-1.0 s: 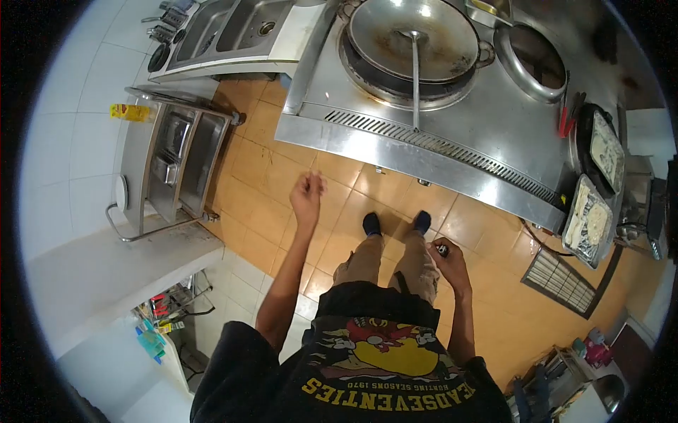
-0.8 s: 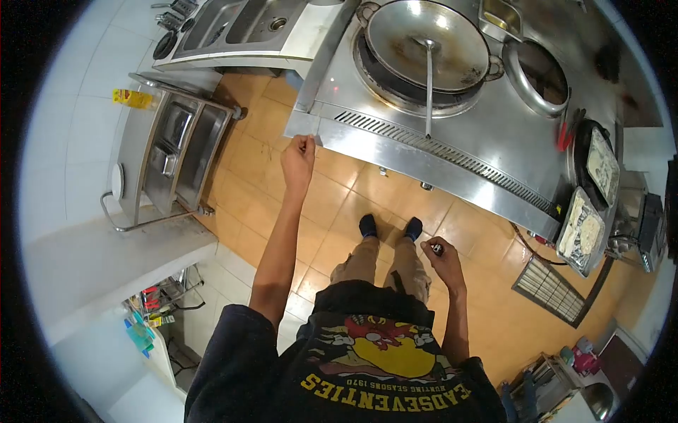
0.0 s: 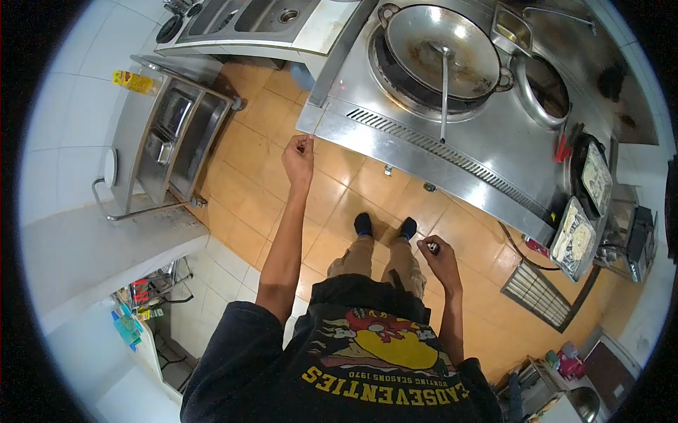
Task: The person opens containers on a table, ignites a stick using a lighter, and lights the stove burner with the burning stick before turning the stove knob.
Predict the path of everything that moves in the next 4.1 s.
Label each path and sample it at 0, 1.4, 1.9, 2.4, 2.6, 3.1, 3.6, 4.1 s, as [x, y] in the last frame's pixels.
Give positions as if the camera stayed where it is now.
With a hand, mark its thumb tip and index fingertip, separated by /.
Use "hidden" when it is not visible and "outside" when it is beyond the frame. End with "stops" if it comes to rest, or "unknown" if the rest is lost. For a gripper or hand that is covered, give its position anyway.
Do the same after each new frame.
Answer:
red lighter: [432, 246] [445, 202] [407, 167] [367, 136] [346, 129] [341, 127] [344, 128] [371, 137]
thin wooden stick: [318, 124] [314, 122] [305, 136] [311, 152] [314, 148] [333, 172] hidden hidden
left hand: [312, 136]/[310, 140] [319, 124]/[309, 118] [311, 141]/[304, 135] [309, 161]/[305, 155] [314, 161]/[311, 154] [331, 173]/[329, 167] [351, 135]/[338, 122] [383, 148]/[369, 135]
right hand: [420, 242]/[423, 246] [433, 203]/[443, 200] [403, 171]/[411, 160] [361, 142]/[368, 131] [341, 136]/[346, 124] [354, 154]/[363, 141] [431, 228]/[434, 222] [446, 221]/[449, 214]

